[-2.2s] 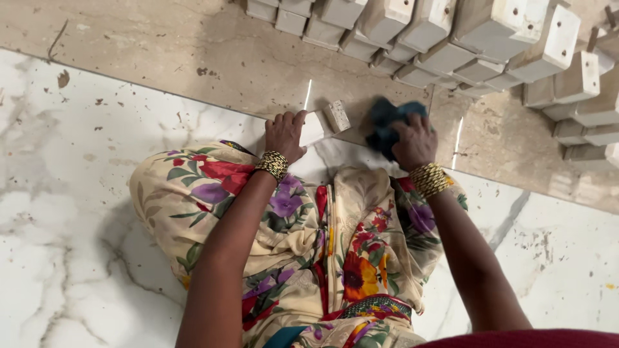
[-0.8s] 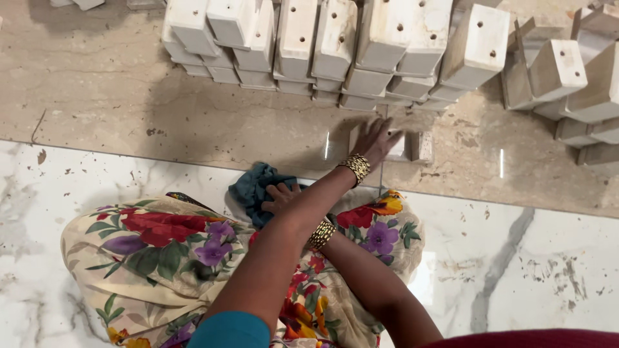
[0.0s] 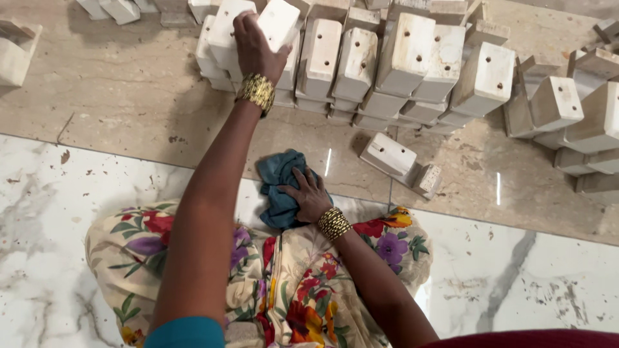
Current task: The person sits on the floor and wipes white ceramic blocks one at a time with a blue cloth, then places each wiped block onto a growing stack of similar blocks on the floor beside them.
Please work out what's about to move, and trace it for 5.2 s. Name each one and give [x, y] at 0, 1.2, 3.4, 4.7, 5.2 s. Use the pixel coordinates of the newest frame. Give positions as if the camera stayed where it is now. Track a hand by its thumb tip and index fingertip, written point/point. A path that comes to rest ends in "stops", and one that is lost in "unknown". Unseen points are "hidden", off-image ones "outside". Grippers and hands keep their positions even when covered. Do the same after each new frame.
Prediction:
blue cloth: [282, 184] [301, 162] [287, 195] [310, 156] [358, 171]
white block with two holes: [278, 24] [272, 171] [402, 170] stops
white block with two holes: [228, 29] hidden hidden [265, 168] [268, 167]
left hand: [292, 40]/[256, 10] [275, 185]/[265, 158] unknown
right hand: [300, 216]/[278, 187] [306, 172]/[301, 158] [297, 219]/[281, 194] [302, 180]/[292, 151] [353, 192]/[351, 166]

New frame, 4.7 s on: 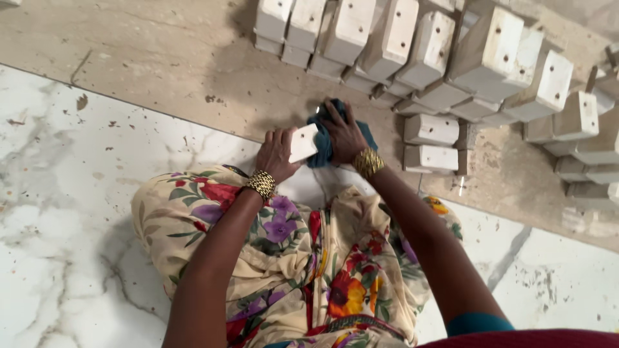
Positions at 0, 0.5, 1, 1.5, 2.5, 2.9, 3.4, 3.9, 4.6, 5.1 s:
blue cloth: [339, 133] [382, 154] [358, 157] [325, 189] [319, 184] [318, 174] [317, 175] [323, 158] [345, 140] [348, 154]
white block with two holes: [305, 142] [310, 141] [304, 145] [376, 139] [454, 130] stops
white block with two holes: [274, 15] [274, 15] [274, 15] [274, 15] [274, 15] [271, 6] [260, 22] [241, 79] [300, 144] [301, 144]
left hand: [303, 161]/[293, 127] [303, 162]/[291, 127] [293, 164]/[281, 129] [351, 159]/[342, 119] [363, 115]/[354, 87] [290, 43]/outside [257, 48]/[231, 8] [238, 103]/[208, 86] [287, 164]/[283, 128] [288, 162]/[282, 129]
right hand: [327, 157]/[320, 126] [374, 174]/[376, 149] [346, 188]/[352, 162] [312, 191]/[308, 175] [314, 194]/[309, 176] [322, 193]/[314, 173] [324, 199]/[315, 174] [323, 189]/[328, 148] [352, 149]/[352, 119] [326, 171]/[324, 155]

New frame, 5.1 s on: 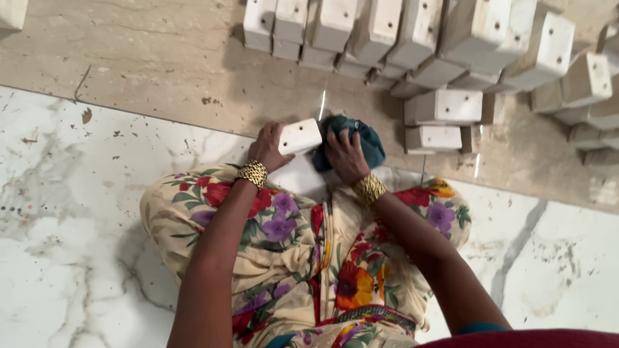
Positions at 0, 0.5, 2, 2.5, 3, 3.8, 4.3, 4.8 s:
blue cloth: [350, 142] [357, 174] [333, 164] [335, 163] [337, 164] [334, 146] [354, 138] [331, 125]
white block with two holes: [302, 136] [382, 138] [458, 135] stops
white block with two holes: [258, 19] [258, 19] [258, 19] [252, 6] [247, 15] [207, 98] [284, 126] [283, 128]
left hand: [292, 156]/[282, 124] [350, 161]/[347, 126] [280, 33]/[251, 24] [255, 1]/outside [250, 14]/outside [199, 130]/[176, 81] [280, 149]/[268, 110] [284, 147]/[273, 112]
right hand: [330, 162]/[327, 146] [321, 182]/[314, 166] [323, 188]/[308, 169] [325, 190]/[309, 168] [329, 190]/[310, 168] [319, 174]/[320, 136] [356, 158]/[347, 132] [308, 145]/[303, 122]

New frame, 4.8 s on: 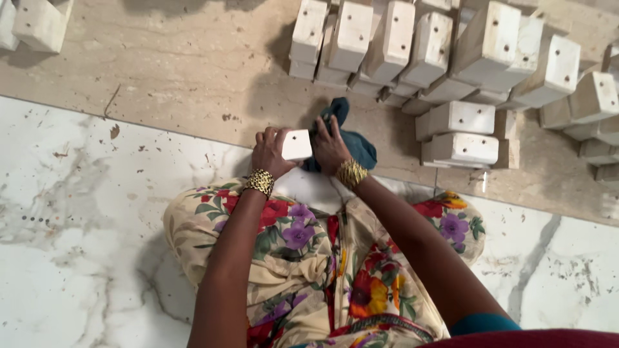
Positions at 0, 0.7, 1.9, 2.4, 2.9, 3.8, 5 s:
blue cloth: [343, 141] [365, 134] [330, 183] [326, 181] [324, 169] [338, 158] [348, 126]
white block with two holes: [298, 144] [304, 145] [464, 184] stops
white block with two holes: [308, 29] [308, 29] [308, 29] [308, 29] [308, 29] [255, 101] [306, 144]
left hand: [298, 162]/[288, 129] [298, 166]/[287, 133] [442, 200]/[452, 170] [425, 183]/[400, 173] [400, 146]/[398, 140] [249, 125]/[224, 103] [302, 162]/[292, 133]
right hand: [321, 160]/[316, 138] [347, 157]/[344, 132] [322, 211]/[306, 200] [313, 204]/[301, 196] [317, 208]/[306, 189] [333, 186]/[328, 150] [331, 149]/[332, 134]

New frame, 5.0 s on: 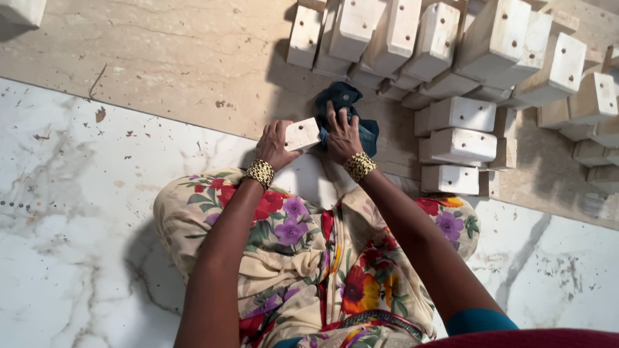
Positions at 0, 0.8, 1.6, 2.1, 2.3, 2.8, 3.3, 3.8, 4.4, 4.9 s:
blue cloth: [346, 118] [335, 174] [330, 170] [325, 168] [324, 167] [328, 168] [321, 171] [324, 166] [332, 164] [334, 157]
white block with two holes: [303, 134] [299, 128] [467, 184] [465, 185] [465, 185] [479, 186] [475, 186] [486, 182] stops
white block with two holes: [304, 37] [304, 37] [304, 37] [304, 37] [304, 37] [304, 37] [304, 37] [304, 37] [287, 37] [269, 118]
left hand: [298, 153]/[289, 123] [294, 151]/[275, 122] [449, 203]/[443, 162] [435, 116]/[418, 101] [438, 118]/[422, 101] [460, 124]/[446, 108] [435, 150]/[429, 145] [365, 102]/[351, 87] [294, 56]/[261, 27] [266, 144]/[244, 109]
right hand: [328, 141]/[330, 126] [331, 202]/[316, 179] [321, 201]/[309, 177] [320, 200]/[307, 175] [317, 196]/[304, 171] [323, 198]/[308, 172] [313, 198]/[300, 175] [324, 200]/[306, 172] [324, 199]/[311, 171] [332, 189]/[316, 162]

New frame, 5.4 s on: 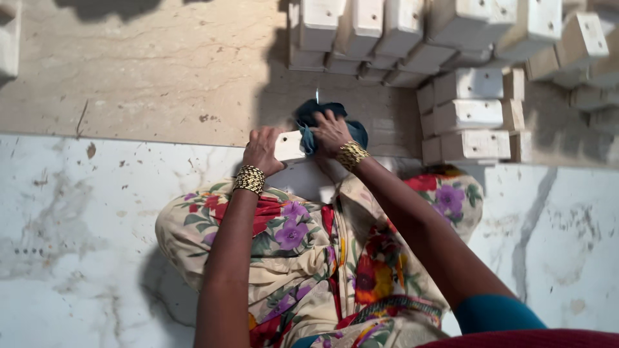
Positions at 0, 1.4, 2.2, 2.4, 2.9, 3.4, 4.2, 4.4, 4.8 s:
blue cloth: [329, 126] [349, 143] [342, 142] [336, 146] [334, 143] [342, 146] [340, 145] [349, 145] [332, 113]
white block with two holes: [291, 145] [322, 101] [503, 68] [500, 76] stops
white block with two holes: [321, 21] [321, 21] [321, 21] [321, 21] [321, 21] [313, 5] [288, 137] [294, 134] [293, 135]
left hand: [283, 165]/[281, 133] [310, 133]/[275, 106] [460, 90]/[464, 40] [460, 116]/[426, 75] [402, 96]/[398, 80] [324, 21]/outside [277, 160]/[258, 128] [292, 157]/[268, 120] [294, 157]/[278, 125]
right hand: [321, 149]/[312, 132] [339, 163]/[337, 139] [322, 156]/[324, 129] [329, 168]/[326, 140] [333, 169]/[327, 143] [341, 169]/[331, 145] [343, 163]/[343, 140] [356, 156]/[347, 133] [311, 135]/[312, 116]

